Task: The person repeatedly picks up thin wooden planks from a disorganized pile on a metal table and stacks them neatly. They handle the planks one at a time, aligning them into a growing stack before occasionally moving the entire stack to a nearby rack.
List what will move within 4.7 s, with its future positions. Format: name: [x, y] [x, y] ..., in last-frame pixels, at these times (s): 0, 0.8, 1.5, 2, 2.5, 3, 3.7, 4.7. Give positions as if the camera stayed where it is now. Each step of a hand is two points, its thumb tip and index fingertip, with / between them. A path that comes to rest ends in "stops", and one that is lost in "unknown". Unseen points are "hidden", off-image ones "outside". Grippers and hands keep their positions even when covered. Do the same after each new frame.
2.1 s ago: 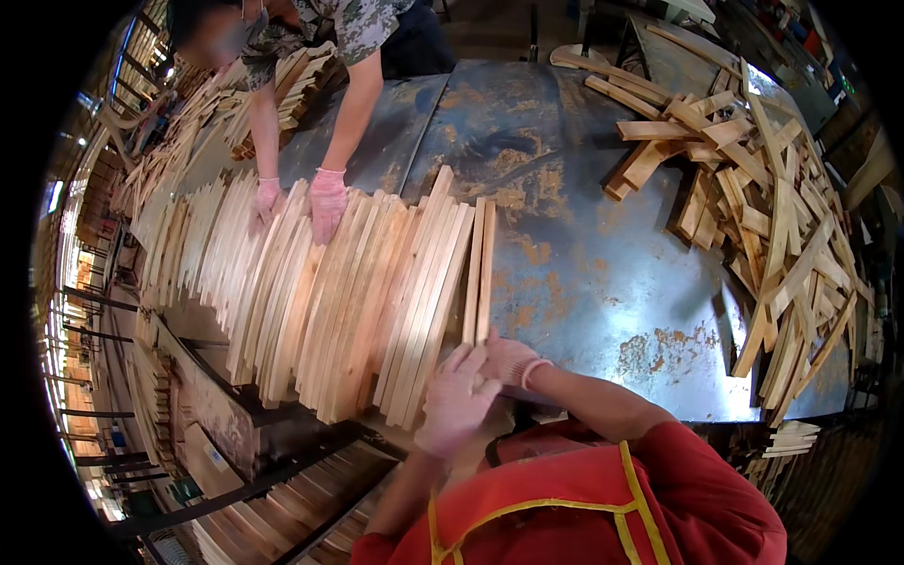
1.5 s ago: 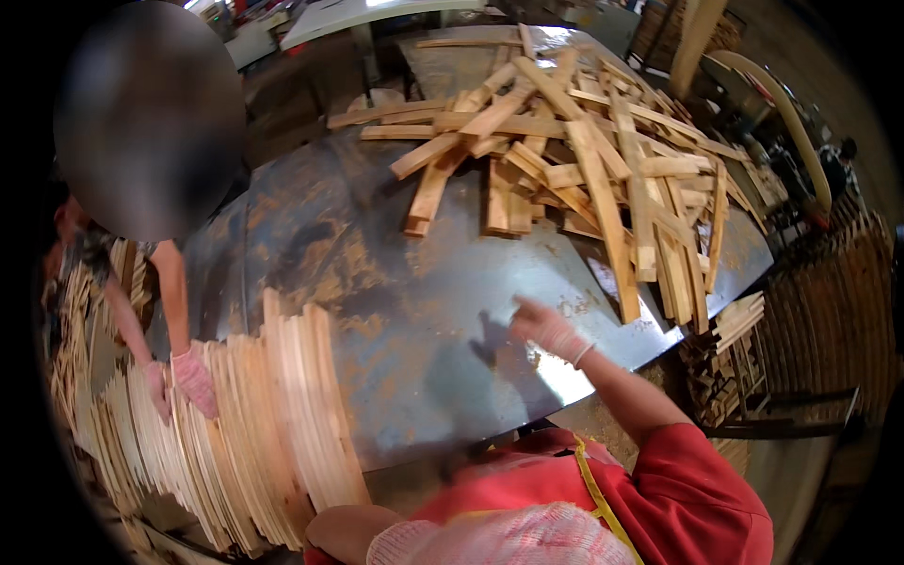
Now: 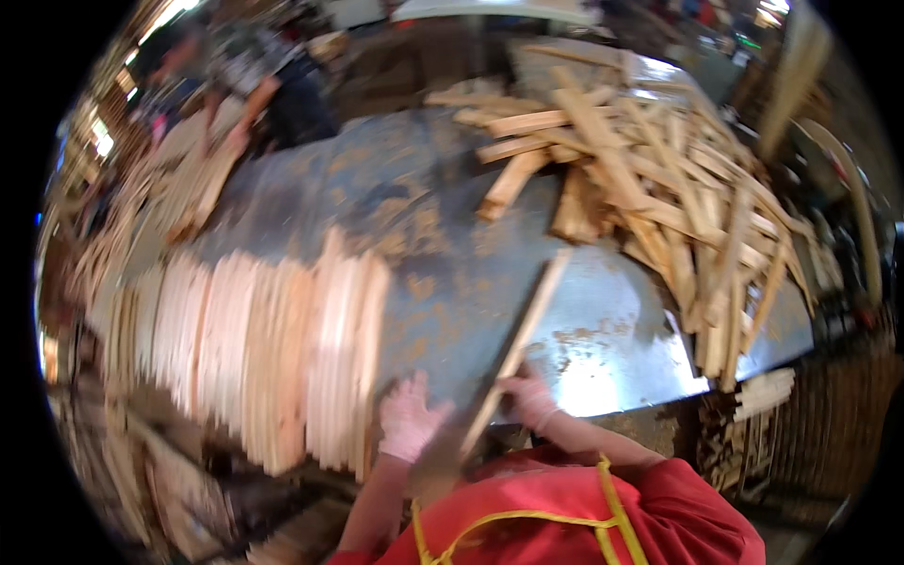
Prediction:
pale wooden plank: [517, 350] [370, 366] [370, 366] hidden hidden hidden hidden hidden
pale wooden plank: [600, 148] [607, 148] [516, 292] [400, 336] [393, 356] [393, 356] hidden hidden
pale wooden plank: hidden hidden [633, 290] [633, 290] [602, 310] [462, 313] [415, 346] hidden
long wooden plank: hidden [712, 251] [712, 251] [702, 267] [627, 281] hidden hidden hidden
knotted wooden plank: hidden hidden hidden [734, 231] [734, 231] [605, 294] [614, 315] [423, 347]
pale wooden plank: hidden hidden hidden hidden hidden hidden [715, 254] [617, 244]
left hand: [446, 405]/[418, 373] [454, 401]/[433, 366] [517, 371]/[488, 354] [399, 407]/[366, 376] [573, 357]/[551, 332] [451, 386]/[433, 367] [528, 381]/[518, 334] [429, 427]/[406, 398]
right hand: [504, 381]/[508, 358] [602, 168]/[627, 143] [498, 391]/[516, 358] [679, 285]/[701, 266] [611, 327]/[622, 310] [605, 299]/[597, 313] [693, 289]/[716, 282] [607, 303]/[606, 281]

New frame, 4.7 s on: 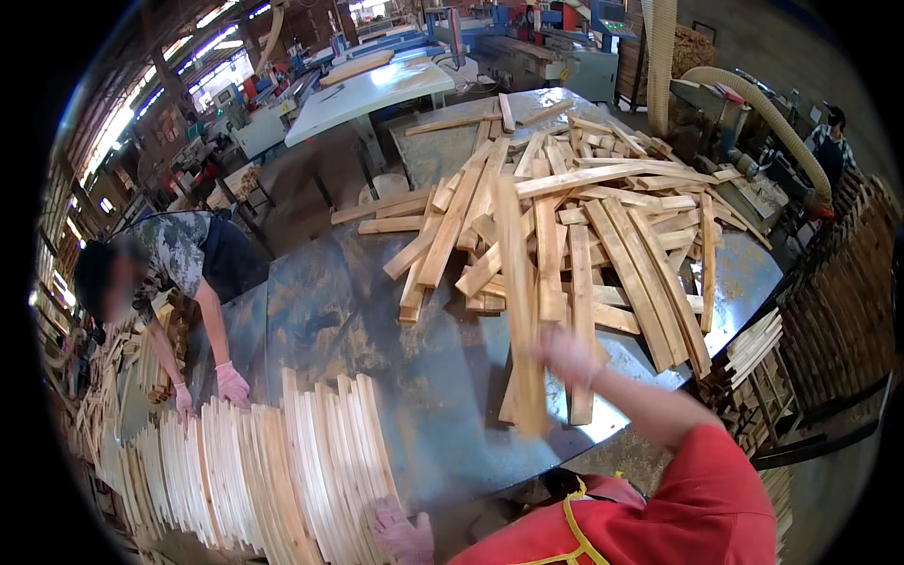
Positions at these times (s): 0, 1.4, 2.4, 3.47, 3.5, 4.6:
pale wooden plank: [520, 304] [409, 432] [391, 457] hidden hidden hidden
wide wooden plank: [581, 322] [541, 324] [427, 396] [252, 491] [250, 494] [263, 518]
pale wooden plank: hidden [579, 322] [579, 322] [587, 303] [587, 303] [422, 462]
pale wooden plank: hidden hidden [531, 228] hidden hidden [482, 263]
left hand: [419, 517]/[388, 499] [424, 484]/[395, 465] [453, 453]/[426, 441] [266, 506]/[249, 497] [259, 505]/[241, 494] [421, 562]/[428, 558]
right hand: [531, 360]/[524, 340] [508, 372]/[513, 346] [496, 241]/[493, 246] [551, 357]/[571, 319] [555, 357]/[578, 322] [517, 334]/[518, 296]

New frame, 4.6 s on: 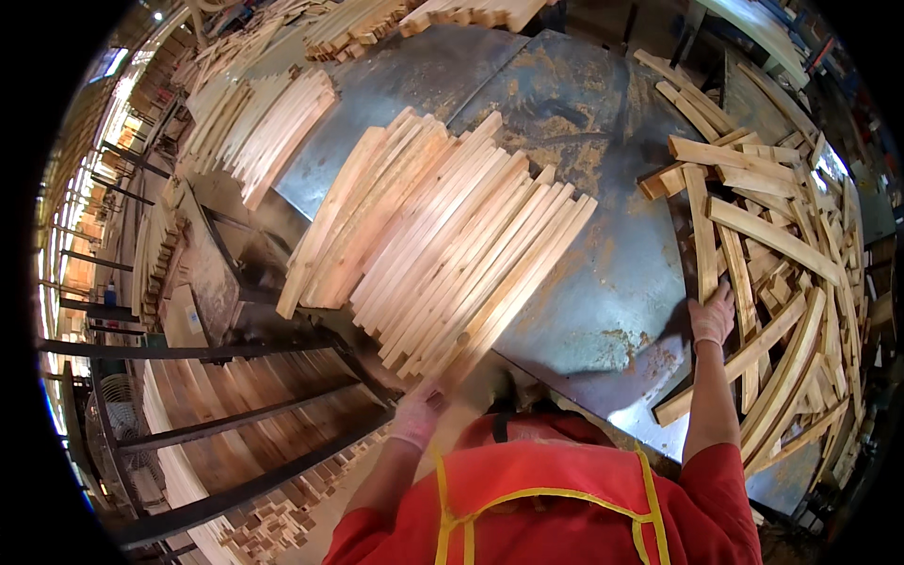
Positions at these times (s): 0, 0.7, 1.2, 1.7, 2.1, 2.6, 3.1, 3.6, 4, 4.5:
wide wooden plank: [328, 219] [328, 219] [328, 219] [328, 219] [328, 219] [328, 219] [328, 219] [341, 202] [347, 203] hidden
pale wooden plank: [702, 237] [546, 290] [546, 292] hidden hidden hidden hidden hidden hidden hidden
bundle of aligned wooden planks: [487, 282] [487, 282] [485, 283] [536, 283] [556, 272] [555, 263] [493, 290] [483, 272] [469, 244] [395, 194]
stack of aligned wooden planks: [410, 226] [410, 226] [410, 226] [410, 226] [410, 226] [410, 226] [410, 226] [413, 219] [407, 216] [347, 168]
left hand: [429, 377]/[436, 378] [515, 314]/[510, 297] [338, 319]/[317, 292] [449, 387]/[452, 367] [545, 273]/[503, 252] [523, 245]/[526, 189] [436, 292]/[448, 271] [342, 221]/[315, 196] [337, 208]/[337, 222] [284, 185]/[282, 179]
right hand: [696, 300]/[727, 279] [519, 315]/[544, 301] [513, 321]/[547, 293] [559, 307]/[586, 293] [569, 280]/[592, 265] [603, 275]/[633, 233] [548, 328]/[558, 300] [512, 314]/[524, 298] [507, 310]/[513, 319] [390, 224]/[405, 238]

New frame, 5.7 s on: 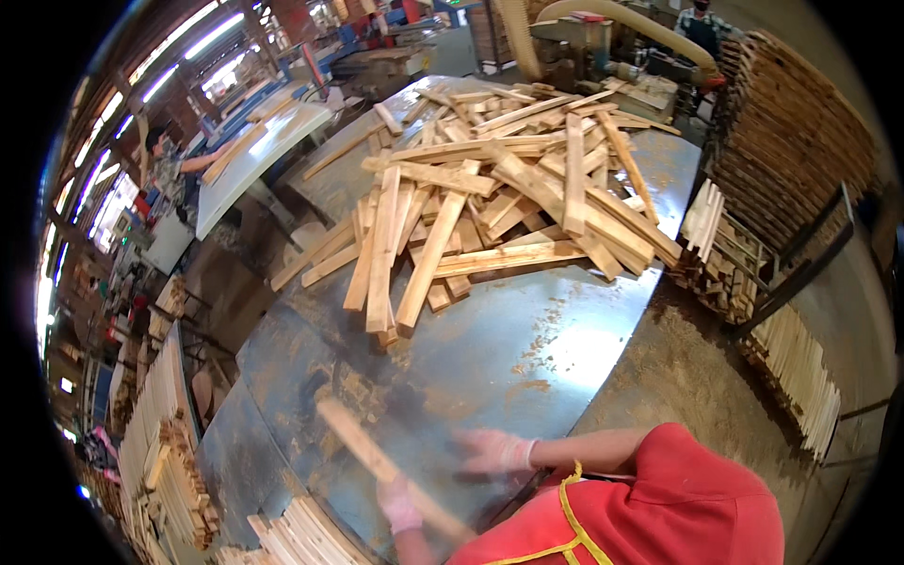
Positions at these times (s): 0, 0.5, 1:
pale wooden plank: [573, 174] [573, 174] [603, 209]
left hand: [402, 473]/[396, 469] [373, 530]/[339, 528] [565, 325]/[544, 323]
right hand: [466, 470]/[455, 435] [582, 314]/[584, 302] [597, 211]/[607, 203]

